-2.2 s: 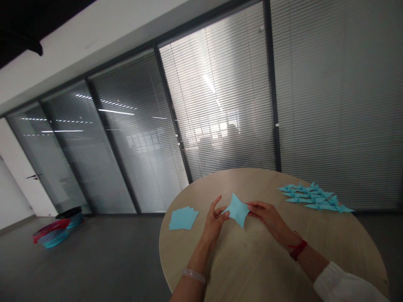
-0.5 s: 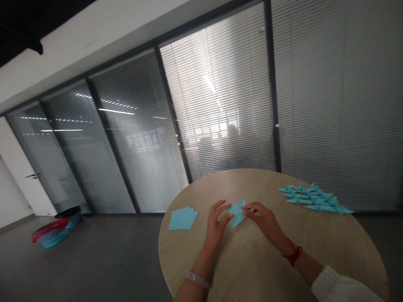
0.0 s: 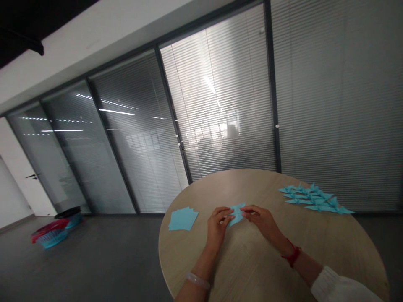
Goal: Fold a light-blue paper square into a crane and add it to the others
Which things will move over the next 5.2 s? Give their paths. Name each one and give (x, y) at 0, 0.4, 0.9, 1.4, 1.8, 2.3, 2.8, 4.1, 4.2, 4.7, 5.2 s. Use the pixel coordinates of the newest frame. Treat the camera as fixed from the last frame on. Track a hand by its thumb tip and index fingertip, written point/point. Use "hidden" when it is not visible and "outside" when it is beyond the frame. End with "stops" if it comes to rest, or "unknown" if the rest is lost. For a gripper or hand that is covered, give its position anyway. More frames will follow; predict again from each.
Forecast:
light-blue folded origami paper: (236, 214) (236, 217) (237, 219) (236, 223) (238, 215) (237, 214) (237, 214) (235, 225) (234, 225) (235, 224) (235, 215)
left hand: (234, 215)/(235, 211) (233, 215)/(232, 211) (232, 215)/(229, 206) (229, 213)/(227, 202) (233, 216)/(232, 206) (232, 215)/(234, 213) (233, 216)/(232, 209) (229, 213)/(231, 210) (228, 213)/(229, 210) (228, 212)/(229, 211) (224, 210)/(225, 204)

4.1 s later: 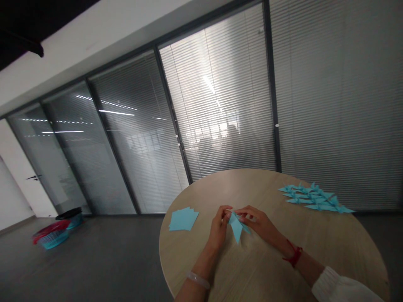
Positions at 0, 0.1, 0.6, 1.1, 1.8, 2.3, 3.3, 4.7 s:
light-blue folded origami paper: (236, 225) (235, 225) (236, 224) (235, 214) (236, 214) (236, 214) (240, 216) (238, 219)
left hand: (229, 213)/(232, 210) (229, 213)/(230, 210) (228, 212)/(230, 211) (225, 210)/(226, 204) (231, 212)/(232, 211) (232, 214)/(233, 211) (238, 217)/(238, 214) (234, 215)/(236, 214)

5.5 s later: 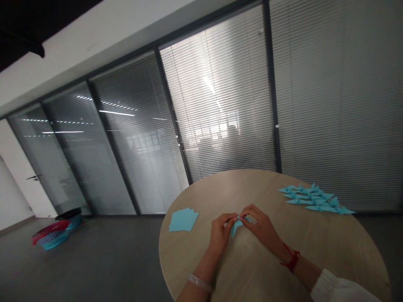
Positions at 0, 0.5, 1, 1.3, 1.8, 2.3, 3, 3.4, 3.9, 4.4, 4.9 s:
left hand: (236, 219)/(239, 216) (236, 217)/(239, 218) (236, 217)/(238, 217) (236, 217)/(237, 216) (231, 214)/(232, 218) (238, 219)/(237, 217) (242, 224)/(236, 219) (242, 226)/(236, 217) (239, 222)/(239, 216) (237, 220)/(237, 216) (237, 219)/(238, 217)

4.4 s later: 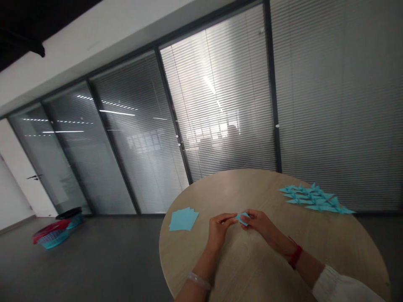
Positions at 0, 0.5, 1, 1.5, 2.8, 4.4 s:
light-blue folded origami paper: (242, 218) (242, 220) (243, 223) (244, 225) (241, 227) (240, 221)
right hand: (241, 216)/(241, 221) (240, 219)/(242, 222) (241, 220)/(243, 224) (240, 227)/(242, 234) (238, 221)/(239, 232) unknown

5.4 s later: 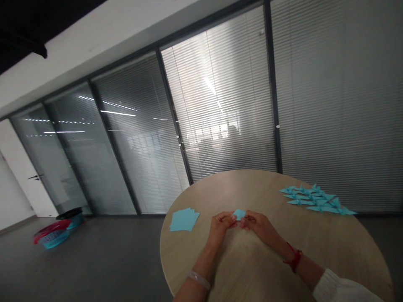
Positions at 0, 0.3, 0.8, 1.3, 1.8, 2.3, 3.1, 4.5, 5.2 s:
light-blue folded origami paper: (239, 216) (241, 217) (240, 228) (237, 226) (237, 228) (240, 223) (238, 225) (238, 220) (239, 224)
left hand: (237, 217)/(237, 215) (242, 224)/(242, 225) (239, 219)/(241, 224) (236, 218)/(238, 222) (238, 219)/(239, 226) (236, 217)/(240, 216) (237, 217)/(237, 221) (231, 212)/(237, 214) (244, 226)/(236, 210)
right hand: (242, 219)/(243, 226) (244, 214)/(247, 223) (242, 219)/(245, 228) (239, 229)/(238, 227) (239, 228)/(240, 228) (242, 217)/(242, 221) (239, 222)/(241, 220) (244, 219)/(239, 219) (243, 219)/(236, 208)

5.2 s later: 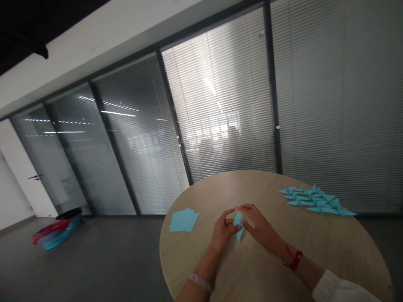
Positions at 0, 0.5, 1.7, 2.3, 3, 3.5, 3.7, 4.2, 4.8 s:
light-blue folded origami paper: (239, 225) (235, 218) (239, 221) (244, 231) (240, 221) (239, 219) stops
left hand: (244, 227)/(237, 211) (237, 221)/(232, 209) (241, 223)/(242, 223) (247, 234)/(238, 216) (238, 221)/(235, 220) (234, 217)/(232, 215) (238, 220)/(236, 219) stops
right hand: (243, 220)/(236, 209) (241, 224)/(235, 218) (243, 221)/(244, 224) (239, 224)/(245, 228) (243, 218)/(244, 220) (243, 216)/(242, 217) (242, 218)/(240, 217) (240, 226)/(236, 224) (241, 225)/(239, 225)

